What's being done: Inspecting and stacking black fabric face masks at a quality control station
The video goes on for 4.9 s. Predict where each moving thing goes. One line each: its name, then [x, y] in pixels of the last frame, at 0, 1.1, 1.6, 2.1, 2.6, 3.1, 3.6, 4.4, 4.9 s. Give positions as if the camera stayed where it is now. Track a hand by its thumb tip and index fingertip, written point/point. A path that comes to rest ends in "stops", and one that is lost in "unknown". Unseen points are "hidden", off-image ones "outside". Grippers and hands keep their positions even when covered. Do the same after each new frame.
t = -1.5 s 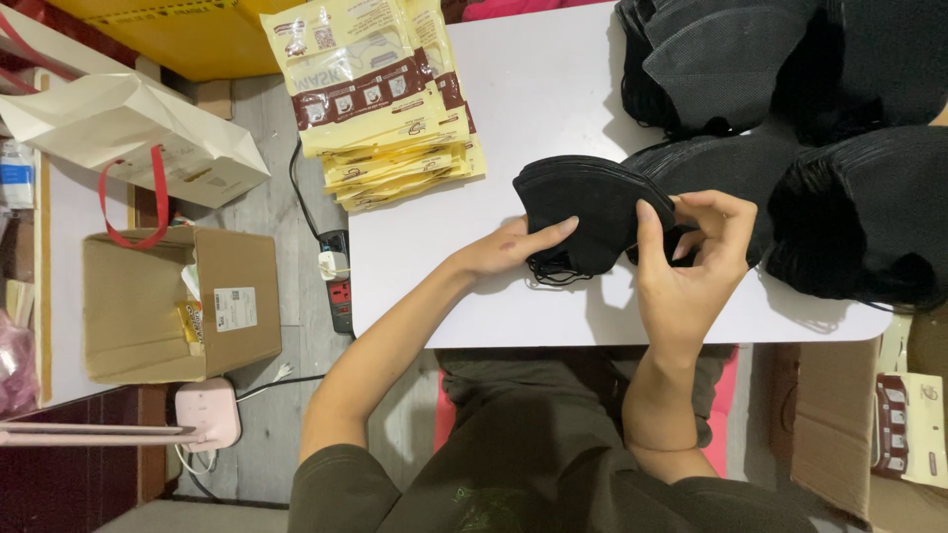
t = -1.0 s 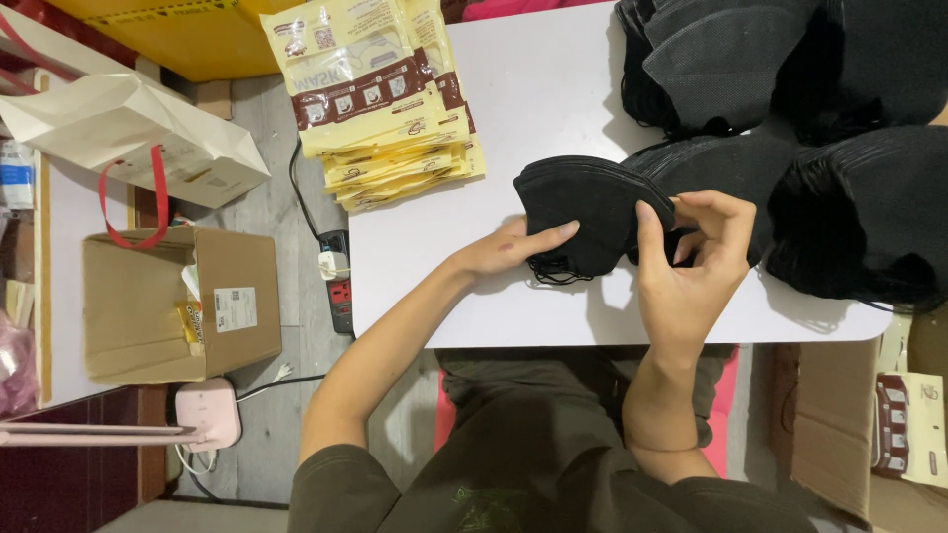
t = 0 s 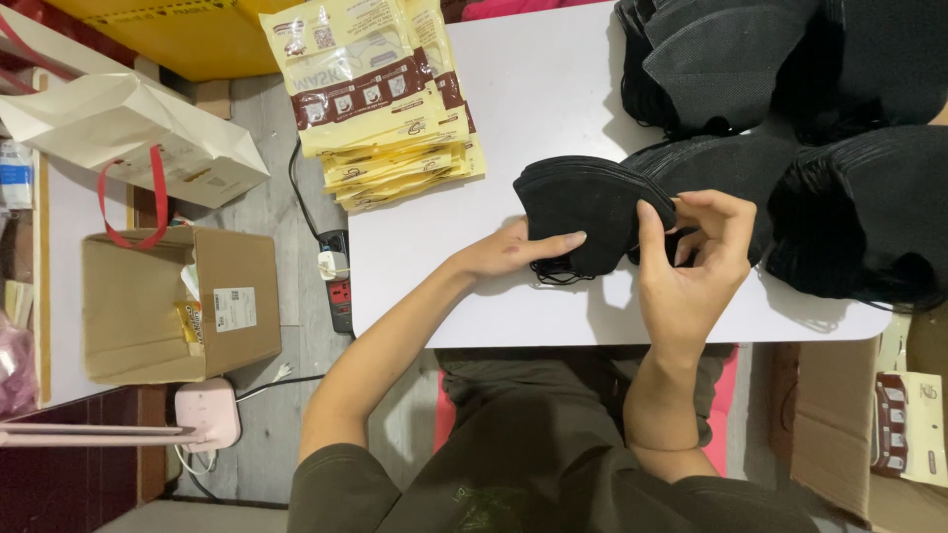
stack of black face masks: [588, 209] [591, 208] [571, 181] [568, 175] stops
black fabric face mask: [726, 173] [726, 173] [726, 173] [726, 173] [726, 173] [726, 173] [726, 173] [716, 186] [710, 217]
left hand: [580, 246]/[597, 230] [583, 242]/[599, 234] [568, 205]/[605, 204] [569, 198]/[605, 194] [568, 197]/[604, 193] [567, 196]/[604, 197] [565, 196]/[597, 201] [564, 194]/[601, 193] [564, 193]/[599, 191]
right hand: [646, 202]/[688, 200] [648, 203]/[690, 197] [746, 199]/[754, 203] [736, 194]/[750, 181] [717, 202]/[750, 166] [712, 203]/[755, 157] [712, 202]/[754, 156] [713, 202]/[744, 166] [744, 210]/[745, 212]

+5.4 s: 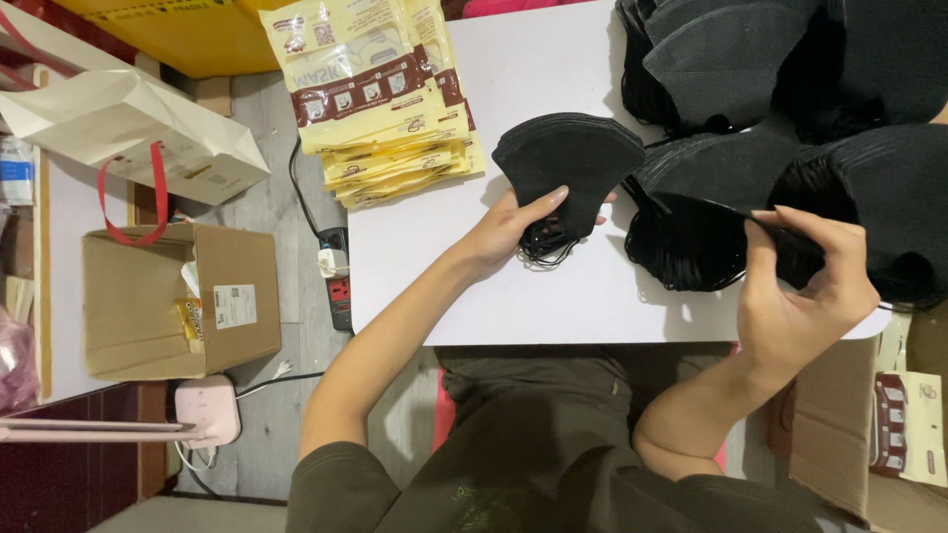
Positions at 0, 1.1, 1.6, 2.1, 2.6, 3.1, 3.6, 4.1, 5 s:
stack of black face masks: [566, 167] [565, 167] [564, 168] [567, 168] [574, 174] [577, 180] [579, 176] [584, 182] [579, 221]
black fabric face mask: [717, 225] [727, 247] [668, 250] [623, 256] [588, 262] [553, 296] [567, 233] [573, 211] [578, 232]
left hand: [566, 192]/[601, 190] [566, 191]/[598, 184] [565, 192]/[598, 189] [562, 194]/[584, 185] [570, 203]/[582, 183] [589, 202]/[602, 187] [572, 215]/[582, 199] [569, 228]/[578, 216] [551, 221]/[579, 221]
right hand: [762, 214]/[782, 212] [794, 226]/[780, 223] [721, 237]/[728, 239] [693, 232]/[675, 231] [653, 246]/[649, 235] [610, 273]/[604, 275] [633, 219]/[635, 218] [644, 204]/[653, 210] [639, 209]/[655, 222]

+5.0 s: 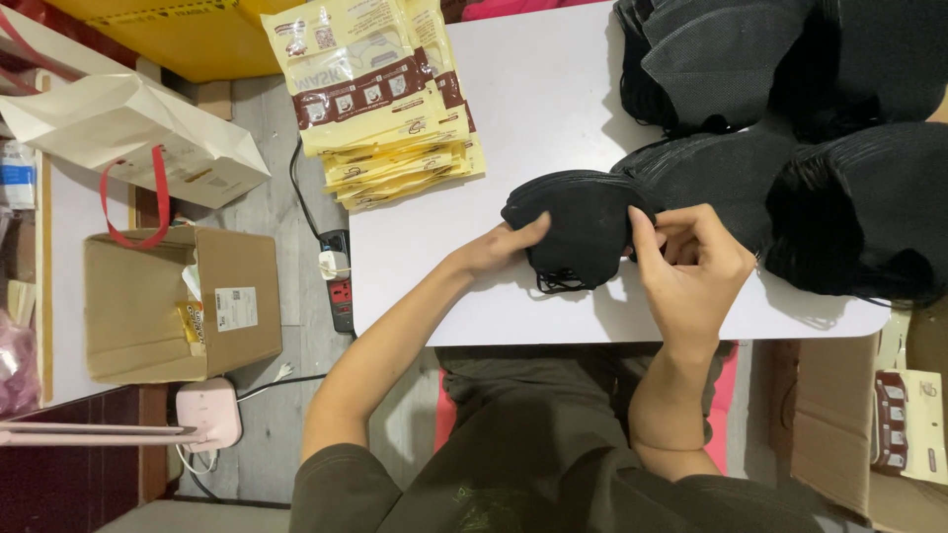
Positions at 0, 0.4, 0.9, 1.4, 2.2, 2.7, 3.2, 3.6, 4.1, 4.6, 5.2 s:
stack of black face masks: [578, 219] [567, 217] [554, 265] [544, 249] [556, 254] [554, 268] [560, 252] [558, 245] stops
left hand: [549, 219]/[577, 219] [541, 203]/[559, 195] [530, 280]/[522, 247] [558, 256]/[539, 226] [555, 259]/[546, 245] [537, 258]/[537, 242] [582, 279]/[594, 268] [560, 267]/[581, 249] stops
right hand: [637, 206]/[652, 218] [616, 220]/[662, 196] [586, 264]/[588, 251] [531, 277]/[556, 204] [570, 260]/[560, 224] [591, 267]/[605, 257] [603, 247]/[625, 227] [756, 202]/[748, 212] [709, 196]/[726, 168] [719, 197]/[756, 154] [715, 199]/[754, 154]

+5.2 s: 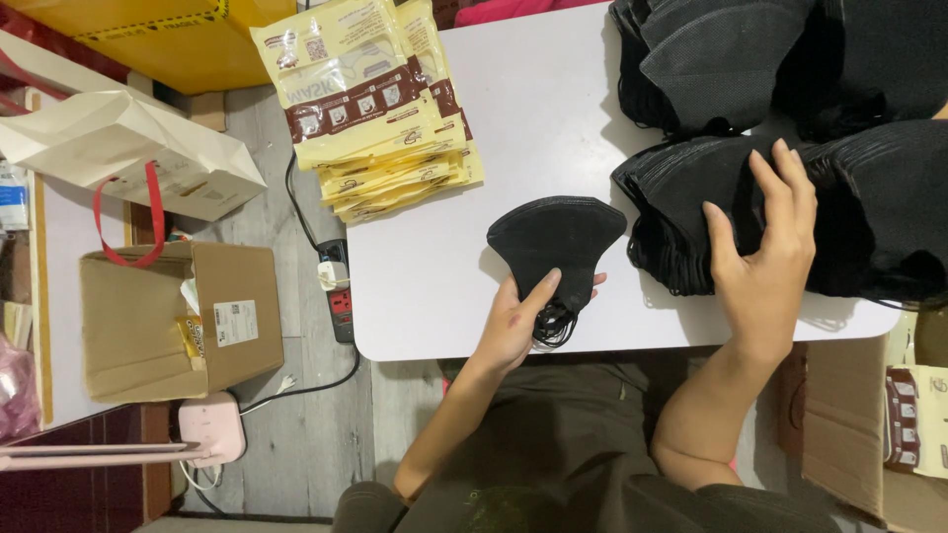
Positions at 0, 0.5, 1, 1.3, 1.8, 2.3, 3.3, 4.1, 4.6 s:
black fabric face mask: [713, 185] [716, 183] [718, 188] [719, 197] [715, 222] [725, 237] [762, 261] [738, 270] [693, 310]
right hand: [716, 202]/[755, 156] [708, 203]/[761, 158] [712, 199]/[741, 174] [719, 202]/[757, 196] [748, 232]/[788, 210] [773, 228]/[802, 227] [841, 250]/[838, 244] [810, 255]/[792, 234] [771, 298]/[771, 299]

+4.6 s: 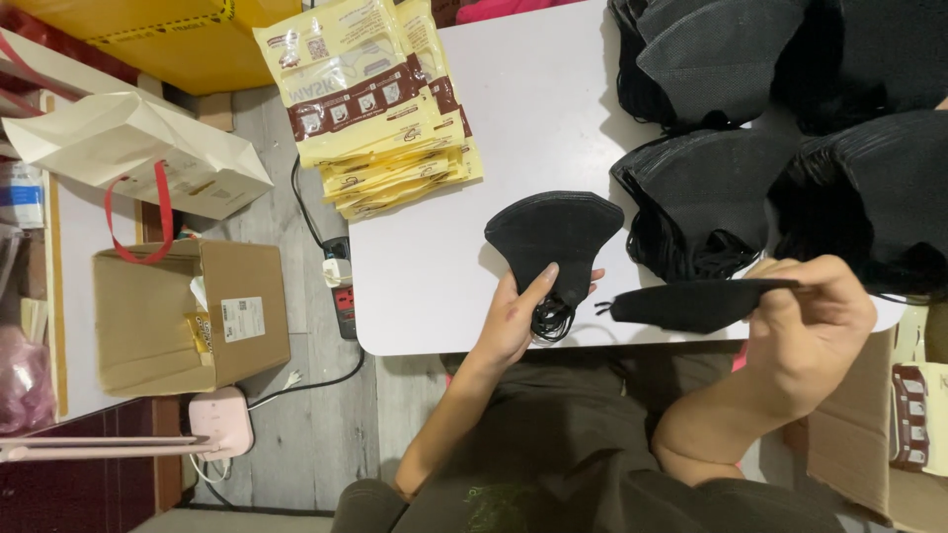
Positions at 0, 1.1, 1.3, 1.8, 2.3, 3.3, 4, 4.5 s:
stack of black face masks: [552, 243] [556, 244] [554, 243] [556, 244] [558, 247] [561, 251] [563, 253] [565, 257]
black fabric face mask: [693, 303] [562, 347] [550, 314] [554, 253] [556, 254] [558, 255] [562, 257] hidden
left hand: [556, 266]/[579, 250] [561, 267]/[571, 257] [573, 259]/[574, 258] [563, 283]/[557, 267] [574, 286]/[569, 263] [527, 276]/[541, 258] [568, 276]/[578, 265] [571, 277]/[579, 267]
right hand: [773, 292]/[773, 292] [615, 321]/[619, 322] [612, 293]/[616, 289] [603, 244]/[620, 247] [608, 234]/[626, 226] [610, 234]/[629, 203] [616, 232]/[644, 194] [604, 247]/[619, 213]

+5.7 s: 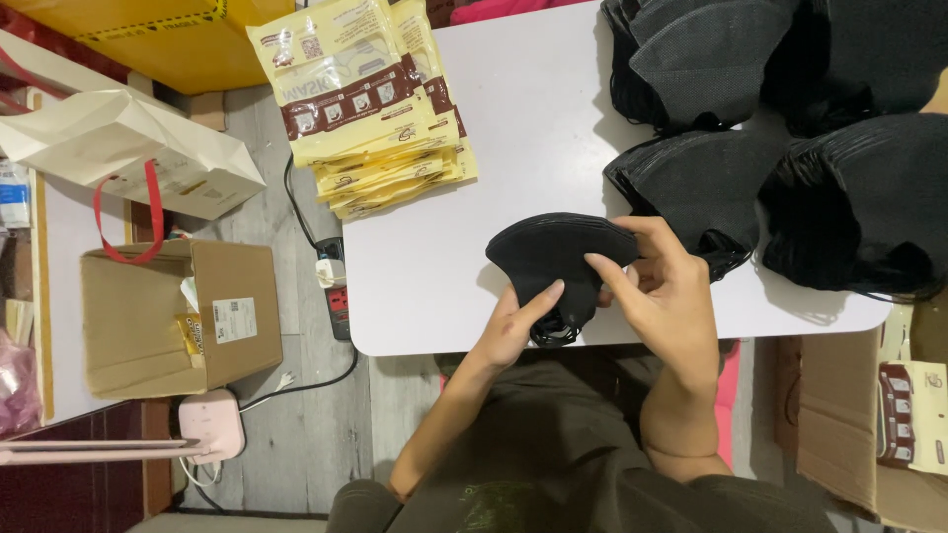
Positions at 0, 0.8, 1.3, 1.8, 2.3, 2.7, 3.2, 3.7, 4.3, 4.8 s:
left hand: [570, 292]/[586, 269] [559, 281]/[570, 263] [563, 281]/[573, 265] [564, 283]/[573, 261] [566, 279]/[574, 263] [568, 279]/[577, 264] [563, 276]/[574, 265] [578, 273]/[591, 267] [560, 276]/[593, 274] [560, 276]/[593, 272]
right hand: [593, 258]/[608, 230] [596, 241]/[610, 219] [596, 243]/[610, 218] [595, 245]/[611, 219] [598, 246]/[612, 217] [598, 249]/[613, 215] [598, 252]/[612, 217] [625, 245]/[654, 205] [718, 213]/[732, 202] [713, 209]/[721, 199]

